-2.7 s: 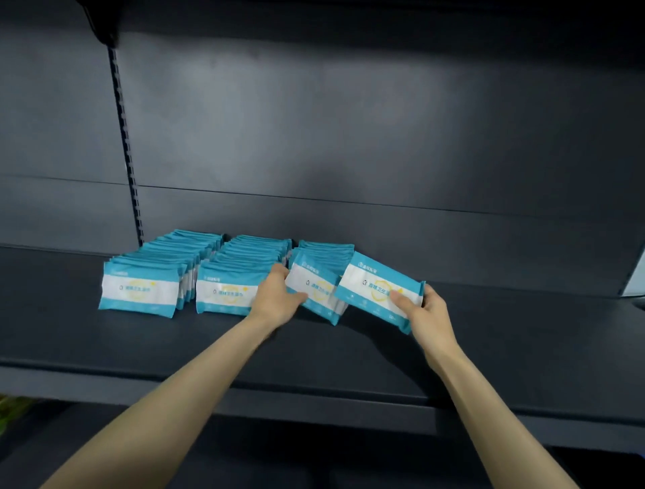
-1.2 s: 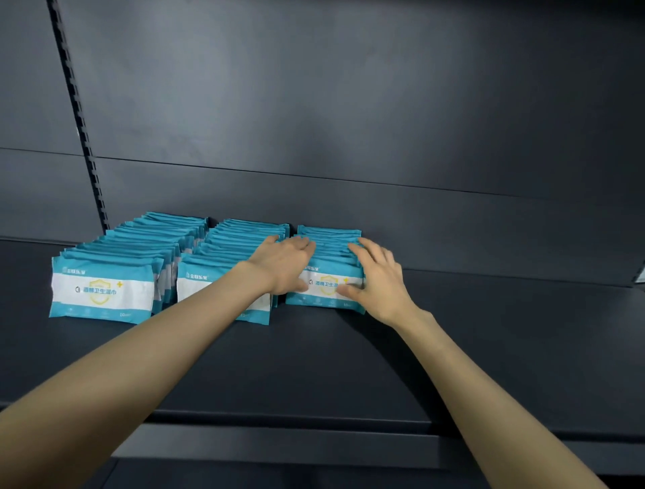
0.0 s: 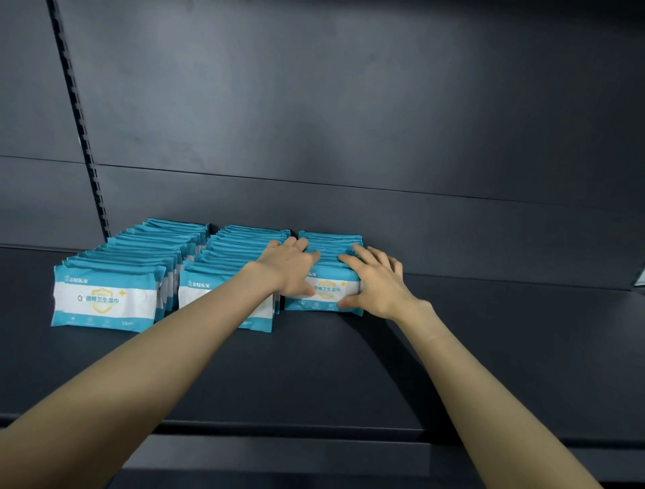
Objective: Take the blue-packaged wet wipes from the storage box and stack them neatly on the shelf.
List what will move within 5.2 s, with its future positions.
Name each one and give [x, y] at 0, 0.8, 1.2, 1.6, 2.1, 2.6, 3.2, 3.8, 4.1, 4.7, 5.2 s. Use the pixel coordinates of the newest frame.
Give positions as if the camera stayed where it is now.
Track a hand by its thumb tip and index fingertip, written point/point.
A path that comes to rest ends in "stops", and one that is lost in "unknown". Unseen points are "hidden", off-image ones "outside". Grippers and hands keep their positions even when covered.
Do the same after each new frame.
left hand: [319, 288]/[318, 252] [297, 284]/[288, 224] outside outside outside outside outside outside outside outside outside
right hand: [336, 301]/[341, 249] [361, 284]/[369, 234] outside outside outside outside outside outside outside outside outside

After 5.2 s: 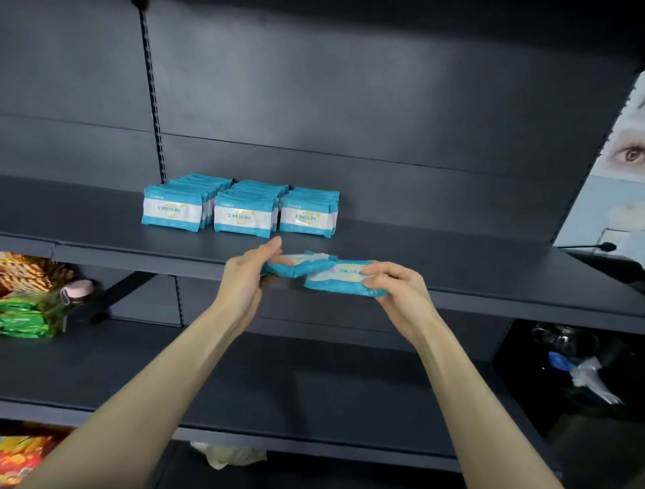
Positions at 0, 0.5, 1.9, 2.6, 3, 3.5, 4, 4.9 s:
blue wet wipes pack: [299, 264] [303, 206] [279, 178] [295, 196] [306, 215] [306, 221] stops
blue wet wipes pack: [345, 277] [357, 237] [314, 221] [315, 224] hidden hidden hidden hidden
left hand: [283, 244]/[291, 259] [300, 209]/[291, 192] [274, 180]/[268, 161] [284, 189]/[280, 175] [294, 204]/[291, 193] [296, 218]/[298, 194] [296, 227]/[300, 199] [298, 227]/[305, 192]
right hand: [361, 282]/[362, 275] [363, 243]/[370, 217] [318, 219]/[325, 207] [331, 199]/[333, 197] [313, 219]/[321, 211] [312, 227]/[322, 195] [308, 227]/[315, 193] [316, 231]/[316, 195]

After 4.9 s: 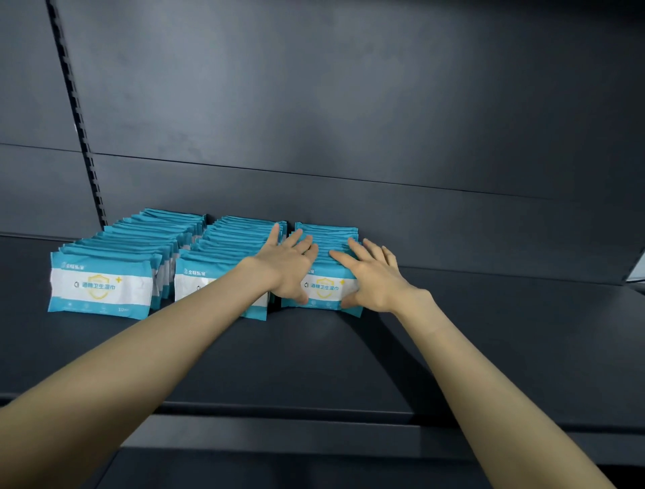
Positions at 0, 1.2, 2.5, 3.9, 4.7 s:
blue wet wipes pack: hidden hidden outside hidden [277, 421]
blue wet wipes pack: hidden hidden outside outside [395, 375]
left hand: [309, 295]/[315, 239] outside outside outside [282, 314]/[278, 297]
right hand: [337, 300]/[332, 243] outside outside outside [388, 352]/[390, 314]

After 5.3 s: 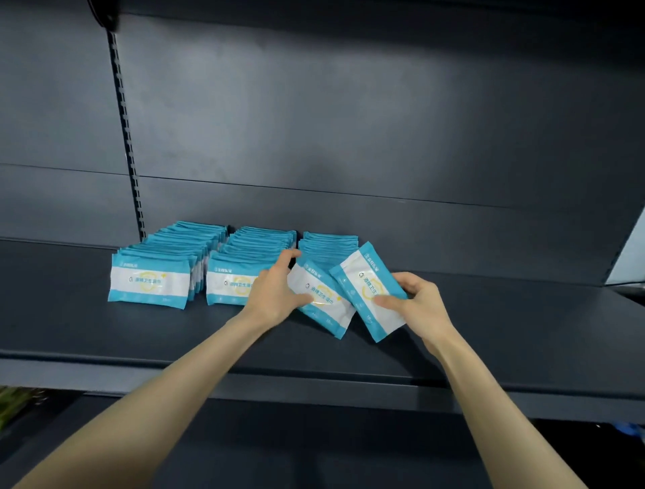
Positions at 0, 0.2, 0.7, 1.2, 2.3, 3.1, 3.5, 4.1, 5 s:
blue wet wipes pack: [370, 290] [367, 287] [363, 280] [321, 292] [329, 288] [338, 283] stops
left hand: [312, 297]/[303, 255] [309, 300]/[308, 259] [322, 279]/[306, 252] [309, 295]/[305, 244] [324, 289]/[321, 249] [310, 271]/[311, 231] [196, 314]/[193, 264] outside outside
right hand: [371, 297]/[378, 279] [370, 291]/[376, 272] [366, 286]/[374, 270] [329, 290]/[331, 275] [339, 295]/[337, 251] [341, 280]/[344, 239] [264, 306]/[275, 263] outside outside

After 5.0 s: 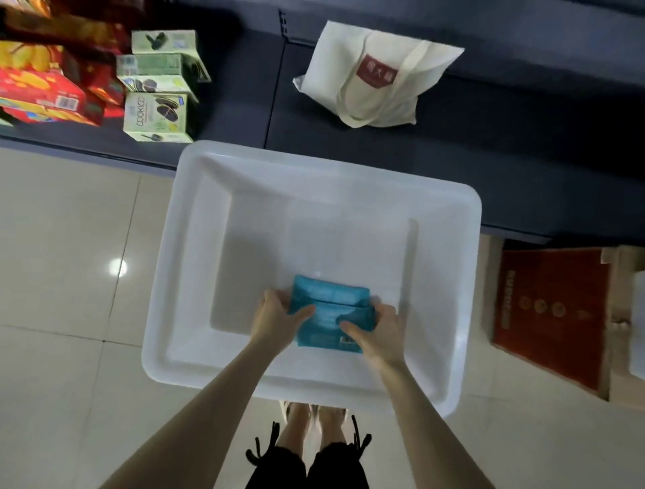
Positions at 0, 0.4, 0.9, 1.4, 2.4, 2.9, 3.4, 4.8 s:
blue wet wipes pack: [331, 294] [331, 293] [336, 280] hidden hidden hidden hidden hidden
blue wet wipes pack: [335, 327] [335, 328] [387, 359] hidden hidden hidden hidden hidden
left hand: [313, 308]/[288, 302] [319, 304]/[306, 305] [350, 331]/[345, 283] unknown
right hand: [331, 325]/[359, 313] [340, 321]/[353, 307] [406, 338]/[410, 318] unknown

